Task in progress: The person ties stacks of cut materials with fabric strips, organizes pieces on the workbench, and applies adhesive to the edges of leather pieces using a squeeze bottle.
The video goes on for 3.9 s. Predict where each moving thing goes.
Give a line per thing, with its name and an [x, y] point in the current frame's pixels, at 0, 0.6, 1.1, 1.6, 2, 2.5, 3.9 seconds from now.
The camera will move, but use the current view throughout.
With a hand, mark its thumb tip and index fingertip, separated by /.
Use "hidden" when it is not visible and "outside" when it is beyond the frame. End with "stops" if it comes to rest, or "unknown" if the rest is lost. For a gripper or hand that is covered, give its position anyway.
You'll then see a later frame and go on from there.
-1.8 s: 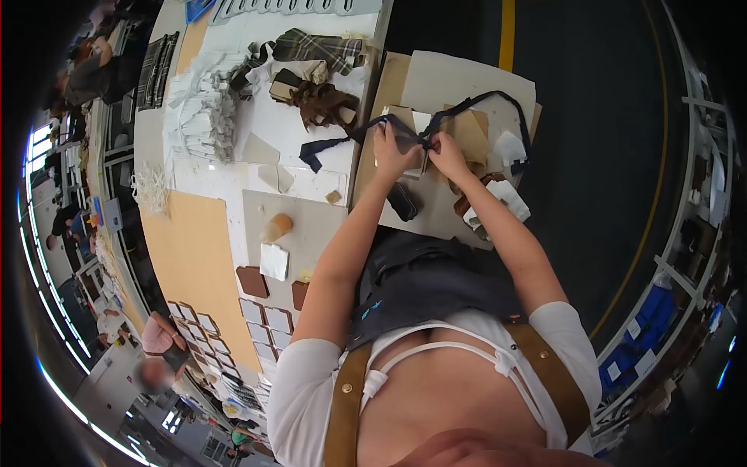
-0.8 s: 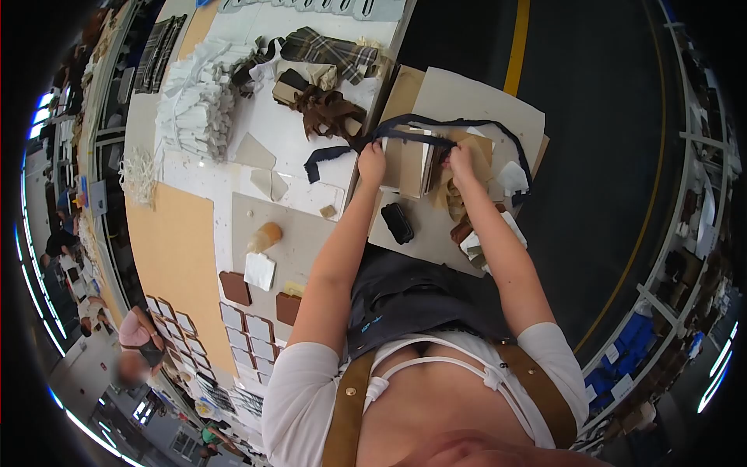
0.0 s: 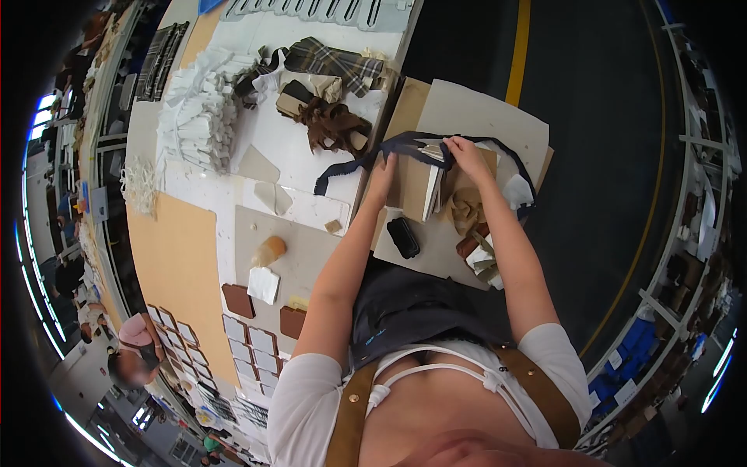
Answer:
navy fabric strip: [418, 145] [413, 135] [388, 115] outside [133, 342] [154, 388] hidden
tan fabric strip: [466, 210] [466, 210] [466, 210] [466, 210] [466, 210] [466, 210] [451, 250]
left hand: [391, 153]/[398, 161] [404, 154]/[405, 163] [344, 129]/[353, 121] unknown
right hand: [444, 141]/[444, 147] [421, 97]/[421, 102] [430, 69]/[424, 74] unknown

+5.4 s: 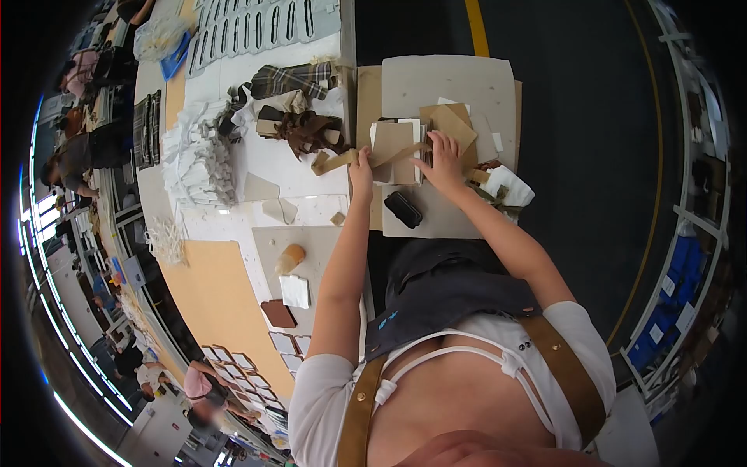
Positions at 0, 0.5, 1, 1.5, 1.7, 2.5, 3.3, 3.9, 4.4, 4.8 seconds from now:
stack of tan, white and grey cut pieces: [397, 151] [397, 151] [397, 151] [402, 153] [400, 154] [397, 155] [396, 142] [416, 196] stops
tan fabric strip: [376, 159] [392, 150] [393, 154] [399, 158] [398, 160] [394, 157] [354, 147] [407, 195] [412, 170] [431, 166]
light tan sheet: [455, 131] [455, 131] [455, 131] [455, 131] [455, 131] [455, 131] [396, 105] [413, 153] [417, 145] [449, 131]
left hand: [361, 150]/[368, 149] [356, 148]/[364, 149] [362, 146]/[368, 155] [371, 145]/[373, 152] [368, 147]/[372, 152] [368, 149]/[375, 152] [361, 139]/[374, 141] [408, 206]/[416, 201] [418, 183]/[426, 180] [428, 184]/[432, 179]
right hand: [413, 160]/[431, 134] [433, 152]/[437, 152] [429, 147]/[434, 143] [434, 144]/[432, 143] [432, 146]/[430, 146] [428, 150]/[420, 146] [421, 119]/[413, 125] [434, 178]/[436, 167] [435, 155]/[440, 151] [454, 165]/[461, 162]

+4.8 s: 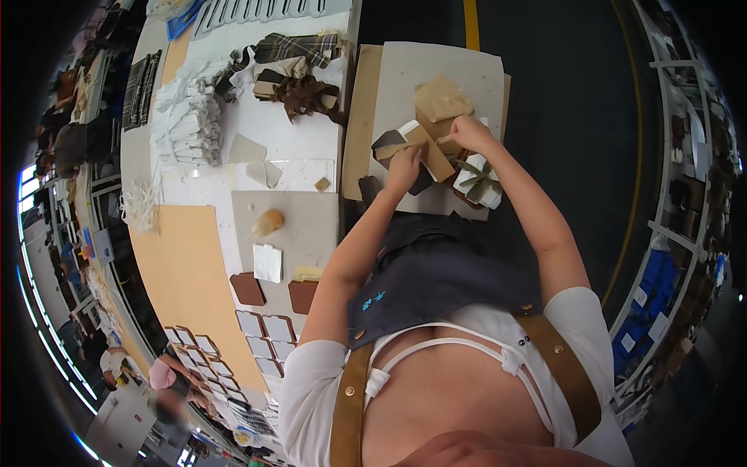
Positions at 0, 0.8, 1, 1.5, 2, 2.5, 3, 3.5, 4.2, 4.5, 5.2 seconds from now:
tan fabric strip: [418, 145] [436, 148] [433, 145] [423, 155] [421, 146] [418, 148] [412, 158] [410, 155] [415, 150] [414, 152] [431, 134]
left hand: [418, 151]/[422, 148] [430, 157]/[429, 154] [421, 151]/[425, 147] [415, 151]/[420, 147] [414, 157]/[417, 149] [421, 162]/[421, 154] [393, 171]/[396, 164] [381, 166]/[388, 165] [386, 163]/[398, 155] [386, 163]/[398, 155] [433, 133]/[433, 124]
right hand: [444, 136]/[452, 135] [438, 126]/[440, 133] [455, 124]/[451, 129] [438, 154]/[441, 152] [434, 151]/[426, 146] [413, 146]/[415, 153] [442, 124]/[437, 130] [452, 127]/[446, 131] [427, 137]/[432, 141] [424, 139]/[424, 143] [419, 159]/[412, 151]

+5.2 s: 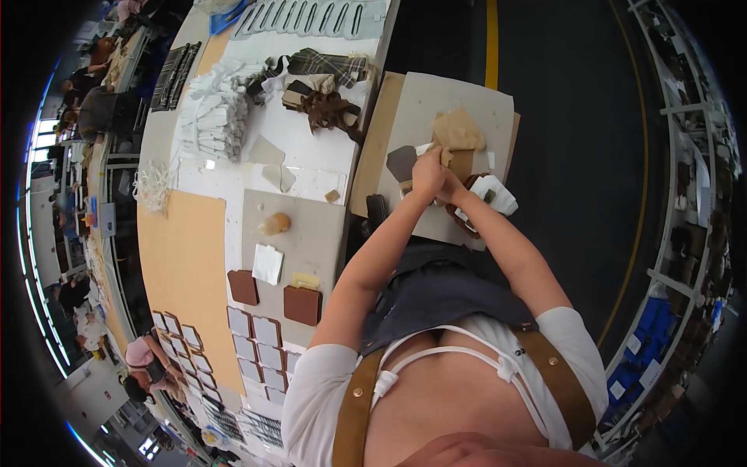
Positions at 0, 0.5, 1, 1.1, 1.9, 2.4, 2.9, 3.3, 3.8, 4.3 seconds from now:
stack of tan, white and grey cut pieces: [416, 173] [416, 173] [416, 173] [416, 173] [416, 173] [416, 173] [416, 173] [416, 173] [413, 175] [398, 170]
tan fabric strip: [439, 160] [428, 164] [427, 164] [426, 163] [425, 165] [425, 168] [426, 165] [424, 177] [413, 172] [406, 172]
left hand: [441, 158]/[442, 150] [429, 167]/[418, 166] [428, 173]/[423, 175] [426, 172]/[421, 175] [421, 173]/[413, 174] [424, 170]/[425, 176] [423, 166]/[426, 173] [411, 169]/[401, 167] [407, 180]/[393, 175] [400, 176]/[387, 164]
right hand: [426, 183]/[421, 174] [427, 166]/[431, 171] [423, 166]/[434, 168] [424, 169]/[432, 168] [427, 174]/[425, 172] [427, 174]/[428, 168] [428, 176]/[433, 174] [437, 178]/[444, 172] [423, 175]/[424, 179] [423, 172]/[427, 166]

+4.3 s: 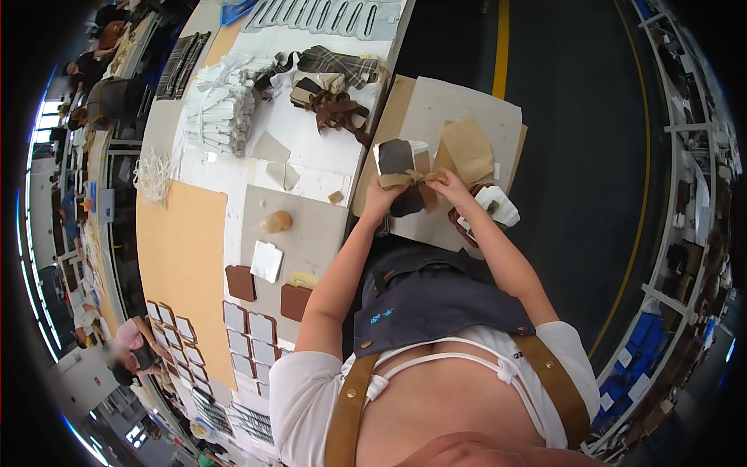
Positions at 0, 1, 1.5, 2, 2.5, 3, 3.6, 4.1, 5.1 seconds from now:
stack of tan, white and grey cut pieces: [405, 176] [406, 129] [397, 124] stops
tan fabric strip: [412, 179] [407, 131] [397, 124] stops
light tan sheet: [466, 148] [466, 148] [466, 148] [486, 136] [490, 150] [460, 147] [455, 154] [393, 187] [389, 198]
brown kraft sheet: [466, 165] [466, 165] [466, 165] [466, 165] [465, 151] [458, 148] [454, 156] [394, 187] [387, 200]
grey card template: hidden hidden hidden hidden hidden hidden hidden [463, 163] [503, 136]
left hand: [406, 183]/[393, 169] [412, 132]/[380, 118] [392, 145]/[377, 131] [423, 182]/[424, 173] [444, 164]/[433, 156] [441, 160]/[437, 163] [432, 162]/[433, 165] [383, 191]/[380, 191] [379, 201]/[375, 199]
right hand: [429, 179]/[432, 174] [517, 225]/[515, 219] [501, 164]/[509, 159] [492, 146]/[494, 151] [488, 157]/[485, 154] [480, 158]/[481, 158] [461, 158]/[457, 156] [478, 161]/[493, 152] [515, 141]/[512, 142]

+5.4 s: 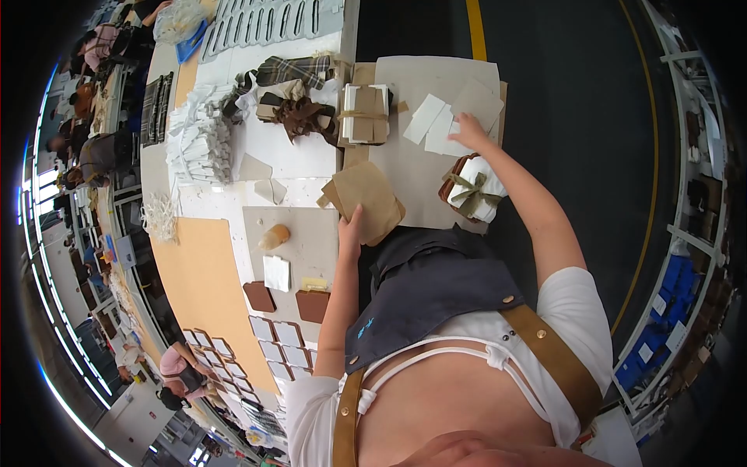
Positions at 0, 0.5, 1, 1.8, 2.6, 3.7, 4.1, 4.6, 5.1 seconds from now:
light tan sheet: [368, 200] [363, 210] [357, 215] [348, 221] [337, 231] [329, 234] stops
brown kraft sheet: [361, 205] [351, 219] [339, 231] [322, 236] [304, 246] [307, 246] [304, 252] [297, 259] [299, 259]
white rectangular strip: [423, 119] [423, 119] [423, 119] [423, 119] [423, 119] [423, 119] [408, 133] [405, 133] [413, 113]
white rectangular strip: [440, 127] [432, 122] [414, 113] [417, 122] [416, 116] [435, 106] [413, 130] [409, 131] [416, 111]
white rectangular strip: [449, 146] [435, 148] [400, 156] [373, 173] [369, 148] [413, 117] [378, 150] [355, 159] [352, 143]
left hand: [359, 205]/[359, 202] [357, 215]/[356, 213] [351, 219]/[351, 218] [342, 227]/[345, 224] [331, 239]/[333, 236] [324, 244]/[325, 242] stops
right hand: [453, 137]/[460, 116] [439, 136]/[446, 130] [428, 136]/[435, 107] [420, 153]/[435, 145] [414, 123]/[429, 118] [439, 112]/[445, 110] [416, 135]/[426, 127] [426, 140]/[430, 132] [420, 125]/[427, 120]

